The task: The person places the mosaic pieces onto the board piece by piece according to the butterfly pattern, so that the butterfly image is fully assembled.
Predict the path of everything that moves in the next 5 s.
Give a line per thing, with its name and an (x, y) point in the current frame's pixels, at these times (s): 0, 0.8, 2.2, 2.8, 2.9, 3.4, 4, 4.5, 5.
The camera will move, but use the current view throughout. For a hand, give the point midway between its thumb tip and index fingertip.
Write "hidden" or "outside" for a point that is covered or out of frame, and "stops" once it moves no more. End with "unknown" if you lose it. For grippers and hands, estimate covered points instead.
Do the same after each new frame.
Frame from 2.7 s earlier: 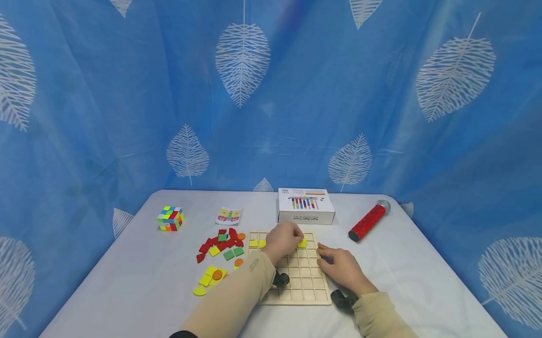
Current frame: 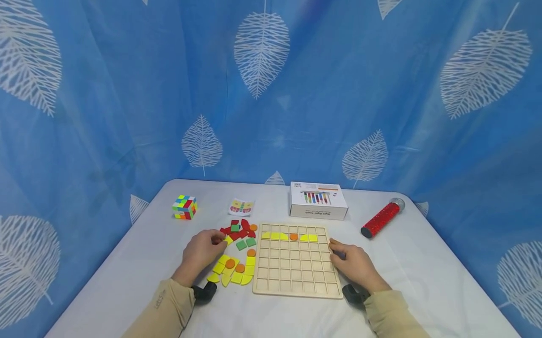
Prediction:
yellow curved mosaic tile: (246, 279) (248, 276) (256, 250) (304, 231) (311, 233) (325, 240) stops
left hand: (226, 244) (250, 281) (259, 247) (305, 229) (312, 230) (326, 237) (325, 240) (327, 238) (271, 234)

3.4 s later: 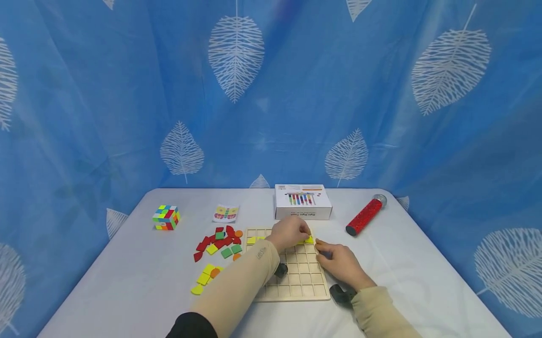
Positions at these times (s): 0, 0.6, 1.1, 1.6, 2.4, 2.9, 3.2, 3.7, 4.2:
yellow square mosaic tile: (212, 249) (212, 249) (212, 249) (212, 249) (212, 249) (214, 247) (216, 246) (235, 250) (247, 253)
left hand: (311, 238) (310, 241) (312, 238) (255, 238) (214, 252) (213, 253) (215, 252) (235, 255) (247, 258)

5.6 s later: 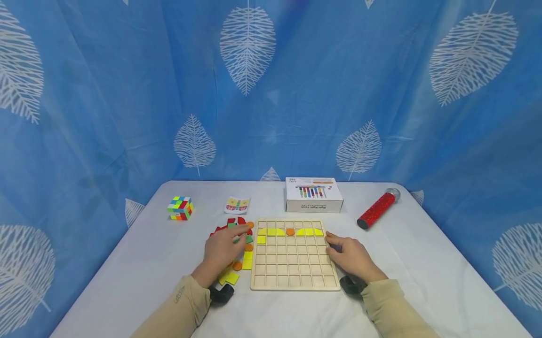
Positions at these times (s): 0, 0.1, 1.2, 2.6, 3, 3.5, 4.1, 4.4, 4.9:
orange round mosaic tile: (248, 248) (248, 248) (250, 247) (270, 242) stops
left hand: (251, 237) (244, 233) (251, 250) (272, 241) (271, 241) (270, 242) (252, 229) (236, 228) (249, 259)

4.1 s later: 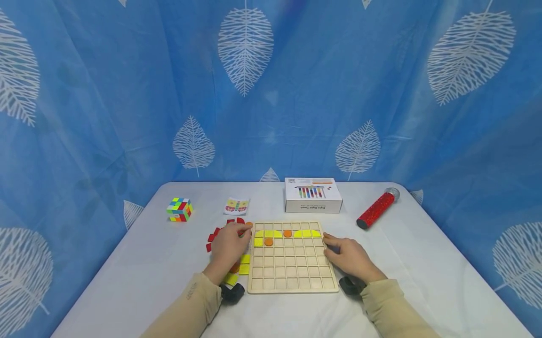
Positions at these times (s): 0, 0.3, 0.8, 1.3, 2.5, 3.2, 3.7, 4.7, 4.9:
yellow square mosaic tile: (246, 259) (246, 259) (246, 257) (246, 258) (269, 240) (281, 234) (282, 243) stops
left hand: (251, 230) (235, 229) (248, 260) (248, 262) (270, 243) (283, 238) (282, 246) stops

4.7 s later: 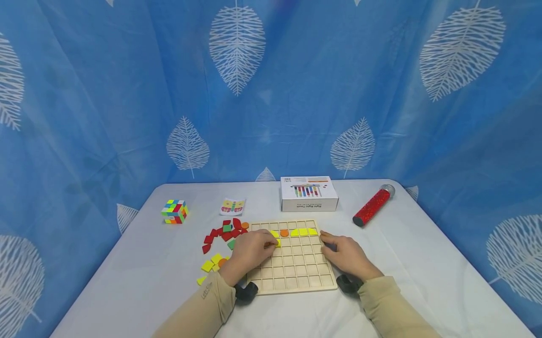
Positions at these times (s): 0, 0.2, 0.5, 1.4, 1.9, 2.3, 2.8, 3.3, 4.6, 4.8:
green square mosaic tile: (227, 228) (227, 228) (227, 228) (227, 228) (227, 227) (230, 226) (254, 220) (280, 227) (288, 242) (288, 242)
left hand: (278, 247) (278, 246) (278, 245) (230, 225) (230, 230) (236, 229) (254, 223) (279, 230) (290, 250) (290, 249)

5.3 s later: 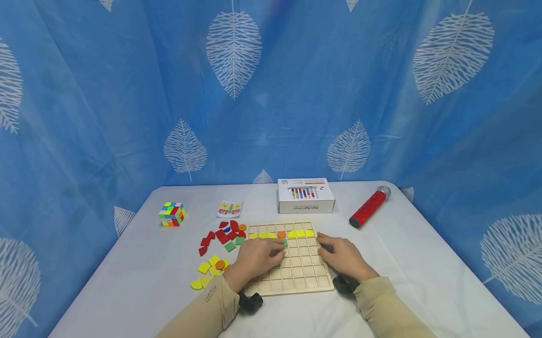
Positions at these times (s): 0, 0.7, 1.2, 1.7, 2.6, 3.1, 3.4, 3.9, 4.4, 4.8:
yellow square mosaic tile: (213, 260) (213, 260) (213, 260) (216, 259) (230, 247) (240, 245) (249, 245) (273, 241) (294, 236) (295, 241)
left hand: (286, 251) (254, 233) (213, 258) (216, 264) (231, 245) (240, 244) (250, 243) (276, 240) (294, 236) (295, 244)

